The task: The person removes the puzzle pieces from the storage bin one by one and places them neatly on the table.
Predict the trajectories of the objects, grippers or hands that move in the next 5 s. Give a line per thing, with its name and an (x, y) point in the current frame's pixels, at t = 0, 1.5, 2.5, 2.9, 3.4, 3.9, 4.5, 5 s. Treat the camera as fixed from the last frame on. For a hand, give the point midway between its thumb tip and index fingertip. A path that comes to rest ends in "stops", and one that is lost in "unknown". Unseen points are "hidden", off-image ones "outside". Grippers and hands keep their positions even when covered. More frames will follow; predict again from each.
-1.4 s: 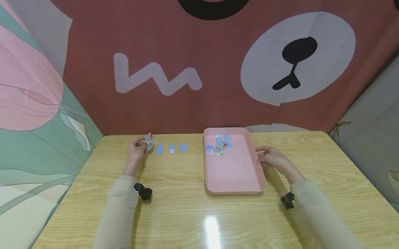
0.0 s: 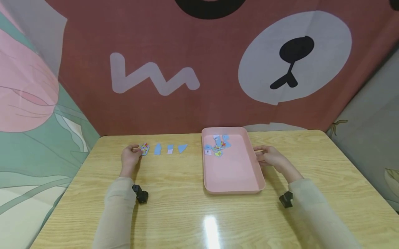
left hand: (141, 150) (209, 141) (223, 148) (221, 151) (224, 156) (227, 158) (227, 156) (221, 147)

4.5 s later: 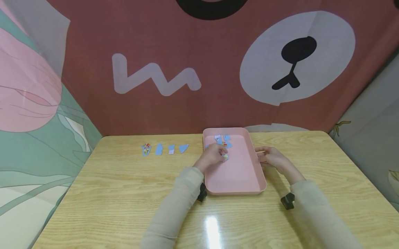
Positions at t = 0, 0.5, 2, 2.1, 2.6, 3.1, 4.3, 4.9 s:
small green and blue puzzle piece: (226, 156) (221, 147) (153, 140) (150, 141) (139, 145) (135, 149) stops
left hand: (228, 157) (222, 147) (152, 141) (149, 142) (138, 146) (133, 150) (131, 149) (161, 139)

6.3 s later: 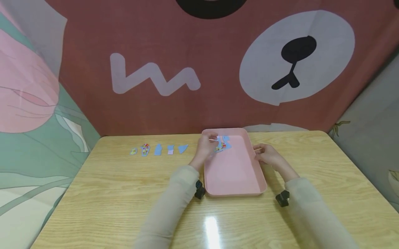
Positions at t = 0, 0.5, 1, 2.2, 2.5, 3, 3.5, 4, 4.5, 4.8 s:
long blue puzzle piece with white end: (219, 140) (222, 143) (222, 145) (228, 148) (230, 149) (232, 151) (227, 142) (220, 135) (206, 143) (199, 146)
left hand: (219, 139) (222, 144) (223, 147) (227, 150) (227, 151) (228, 151) (227, 143) (219, 141) (207, 141) (199, 144)

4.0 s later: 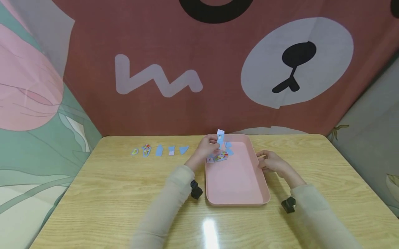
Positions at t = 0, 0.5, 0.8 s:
long blue puzzle piece with white end: (221, 137) (207, 144) (200, 147)
left hand: (220, 142) (208, 143) (200, 145)

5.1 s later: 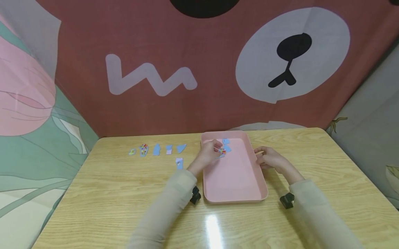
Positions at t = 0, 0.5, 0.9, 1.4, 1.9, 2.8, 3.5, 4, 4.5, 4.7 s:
large multicolored puzzle piece: (222, 153) (222, 153) (222, 156) (224, 159) (225, 158) (220, 150) (187, 154) (168, 159) (167, 163) (166, 164)
left hand: (224, 150) (222, 153) (221, 156) (224, 159) (226, 156) (222, 145) (189, 148) (169, 153) (166, 160) (166, 161)

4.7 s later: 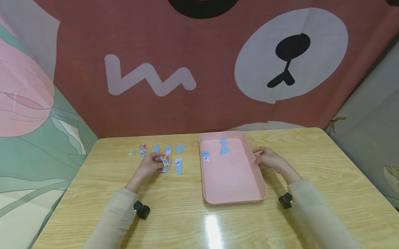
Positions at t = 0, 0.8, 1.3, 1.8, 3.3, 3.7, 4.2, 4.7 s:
left hand: (166, 161) (165, 163) (164, 163) (182, 153) (212, 154) (213, 155) (213, 157) (217, 158)

